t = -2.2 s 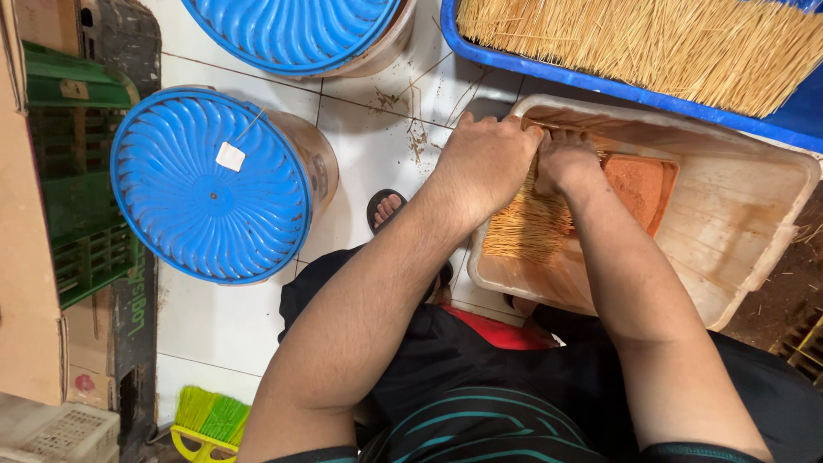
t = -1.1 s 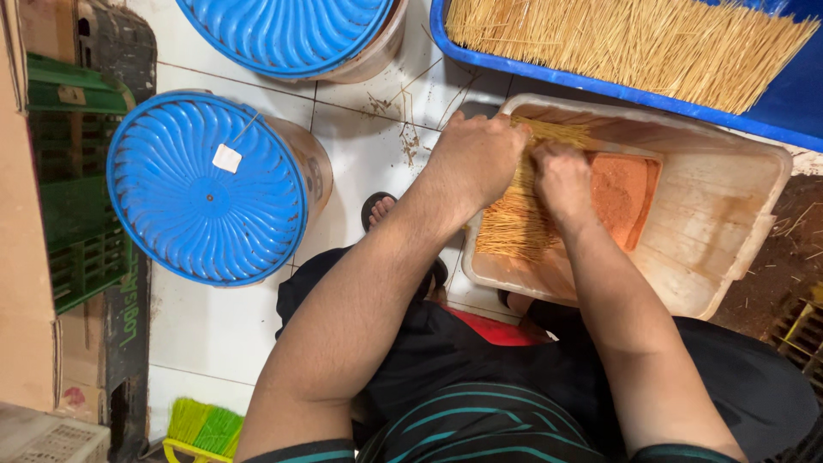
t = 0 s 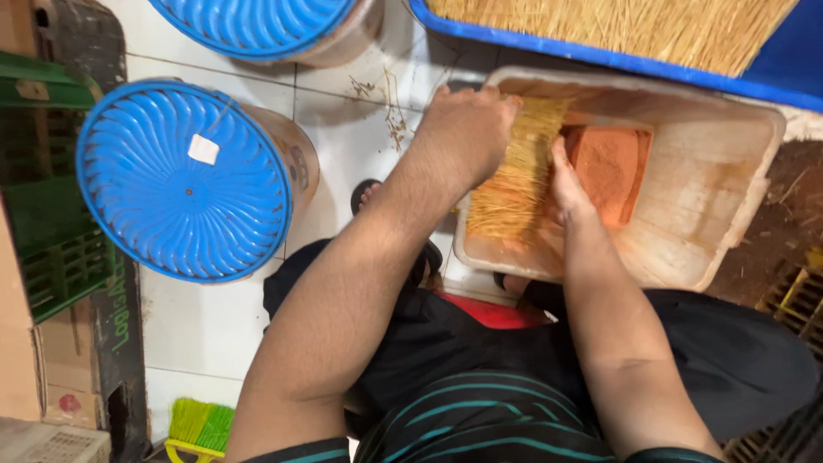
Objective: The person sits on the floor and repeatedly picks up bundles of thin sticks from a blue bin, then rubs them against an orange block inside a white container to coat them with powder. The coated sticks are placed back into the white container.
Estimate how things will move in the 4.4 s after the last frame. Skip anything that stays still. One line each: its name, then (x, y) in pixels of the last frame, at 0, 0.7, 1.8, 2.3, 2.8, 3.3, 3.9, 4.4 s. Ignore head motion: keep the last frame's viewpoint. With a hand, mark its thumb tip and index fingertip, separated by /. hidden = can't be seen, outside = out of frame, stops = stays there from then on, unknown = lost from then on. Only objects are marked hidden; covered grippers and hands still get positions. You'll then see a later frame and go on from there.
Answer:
white plastic tub: (617, 180) (612, 188) (611, 177) (625, 181) (617, 178) (614, 183) (633, 191) (614, 178)
left hand: (495, 125)/(515, 96) (498, 162)/(507, 113) (500, 160)/(454, 124) (504, 164)/(460, 98) (502, 162)/(457, 91) (491, 157)/(459, 76) (554, 198)/(549, 94) (531, 181)/(532, 91)
right hand: (566, 139)/(549, 149) (545, 184)/(545, 190) (574, 112)/(553, 113) (557, 100)/(557, 109) (559, 151)/(540, 155) (531, 187)/(559, 184) (498, 205)/(500, 194) (501, 204)/(504, 189)

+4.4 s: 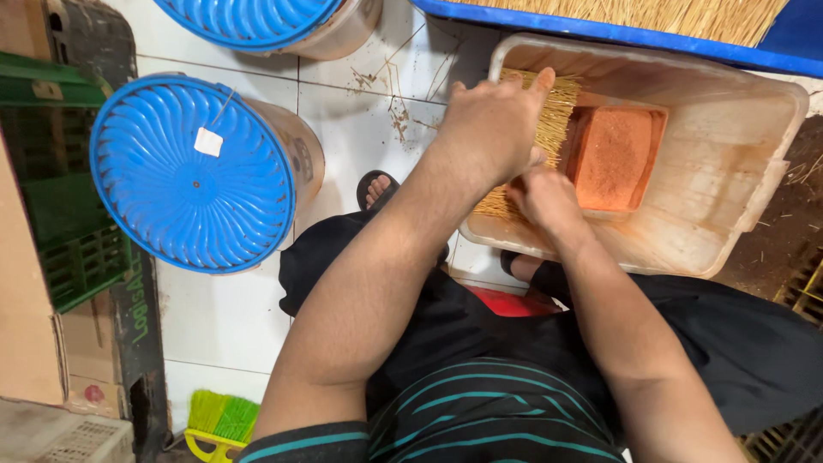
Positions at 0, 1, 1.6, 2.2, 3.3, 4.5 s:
right hand: (514, 192)/(517, 177) (569, 175)/(578, 167) (577, 175)/(571, 172) (564, 168)/(561, 159) (589, 188)/(596, 169) (565, 107)/(557, 110)

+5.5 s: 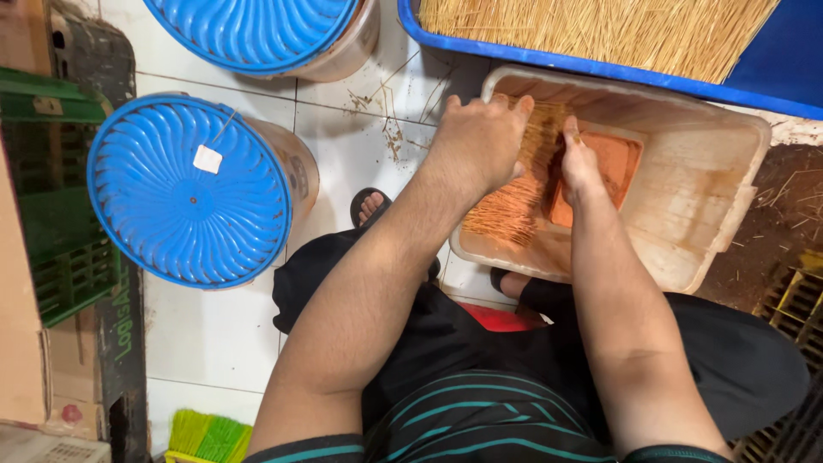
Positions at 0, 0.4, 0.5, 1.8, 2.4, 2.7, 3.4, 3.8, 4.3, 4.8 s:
left hand: (523, 172)/(523, 96) (523, 174)/(525, 97) (523, 178)/(525, 99) (520, 172)/(530, 102) (519, 161)/(527, 109) (518, 161)/(525, 113) (523, 167)/(529, 107) (518, 159)/(528, 107) stops
right hand: (567, 114)/(553, 128) (565, 140)/(542, 142) (556, 151)/(544, 155) (488, 232)/(504, 184) (499, 235)/(500, 197) (492, 217)/(498, 203) (485, 192)/(495, 196) (504, 237)/(498, 196) (503, 219)/(500, 195) (517, 225)/(507, 207)

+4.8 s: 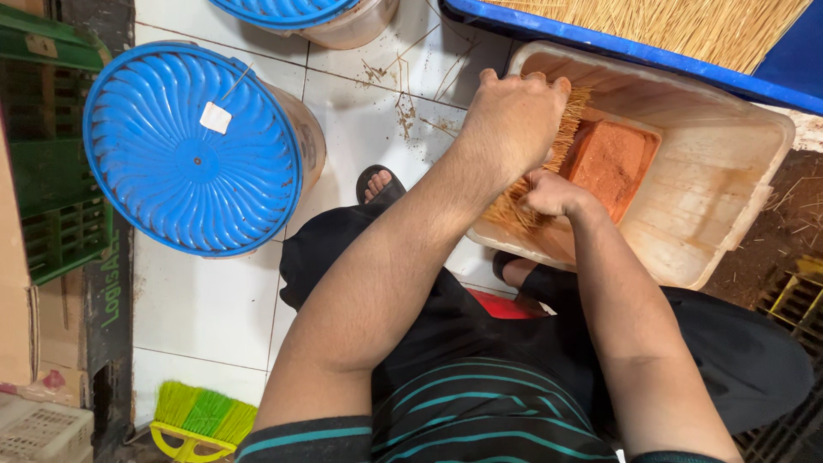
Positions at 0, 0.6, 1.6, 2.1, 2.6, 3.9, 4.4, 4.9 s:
left hand: (542, 137)/(553, 82) (541, 148)/(554, 86) (540, 152)/(554, 85) (535, 144)/(551, 86) (532, 150)/(551, 87) (539, 154)/(553, 81) stops
right hand: (523, 210)/(513, 192) (511, 219)/(505, 182) (501, 213)/(503, 202) (531, 197)/(517, 173) (513, 203)/(510, 176) (573, 160)/(570, 172) (572, 171)/(550, 186) (536, 182)/(552, 170)

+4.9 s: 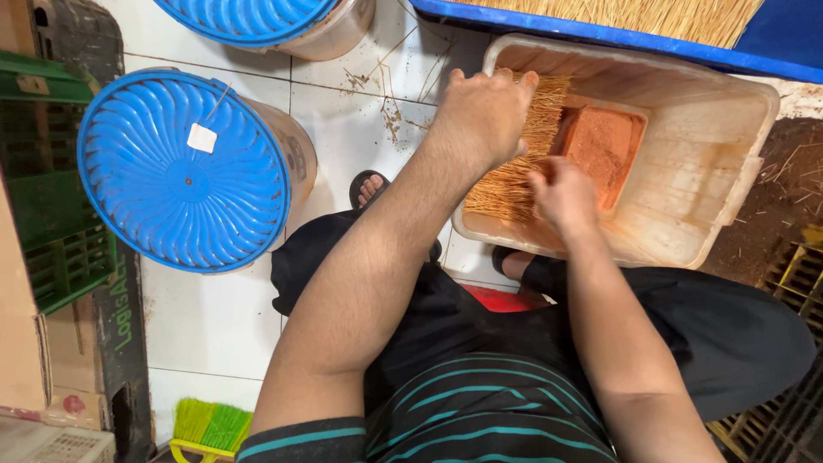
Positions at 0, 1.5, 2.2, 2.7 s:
left hand: (520, 149)/(526, 73) (517, 132)/(522, 72) (512, 137)/(522, 80) (517, 141)/(524, 77)
right hand: (527, 175)/(543, 162) (494, 148)/(509, 104) (494, 154)/(506, 103) (505, 179)/(502, 158)

